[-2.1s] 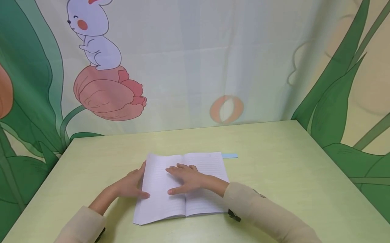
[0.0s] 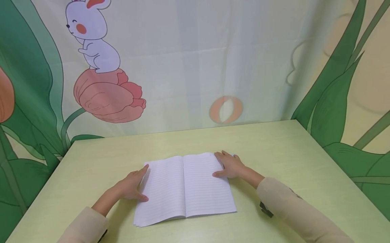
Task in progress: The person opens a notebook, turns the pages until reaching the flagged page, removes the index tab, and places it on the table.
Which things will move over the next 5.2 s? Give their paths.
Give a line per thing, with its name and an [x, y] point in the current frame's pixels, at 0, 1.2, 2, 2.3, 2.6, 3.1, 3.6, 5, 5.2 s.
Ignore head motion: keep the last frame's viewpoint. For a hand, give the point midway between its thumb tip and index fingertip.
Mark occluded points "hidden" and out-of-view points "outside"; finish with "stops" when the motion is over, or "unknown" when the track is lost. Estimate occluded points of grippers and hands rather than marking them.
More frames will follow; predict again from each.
right hand: [212, 160] [198, 162] [187, 153] [181, 155] [175, 161] [170, 177] [173, 177] unknown

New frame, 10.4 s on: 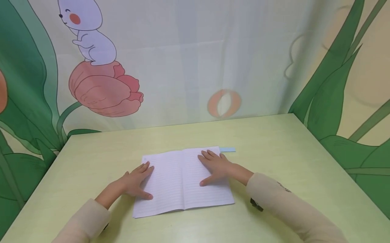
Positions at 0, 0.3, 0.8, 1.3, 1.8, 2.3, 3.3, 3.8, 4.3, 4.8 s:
right hand: [199, 166] [210, 168] unknown

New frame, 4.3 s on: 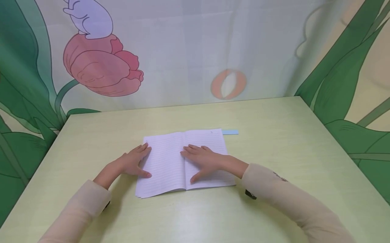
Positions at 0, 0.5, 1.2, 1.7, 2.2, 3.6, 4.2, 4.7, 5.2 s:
right hand: [186, 163] [210, 160] unknown

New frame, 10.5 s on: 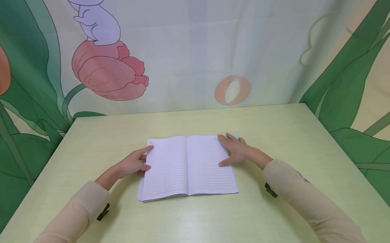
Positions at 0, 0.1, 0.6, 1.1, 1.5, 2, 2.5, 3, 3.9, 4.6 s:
left hand: [156, 154] [156, 154] [156, 154] [156, 154] [159, 151] [160, 152] [157, 150] [160, 158] [159, 162] [159, 162]
right hand: [217, 147] [216, 147] [205, 150] [190, 150] [178, 152] [173, 154] [184, 155] [209, 152] [220, 150] [214, 152]

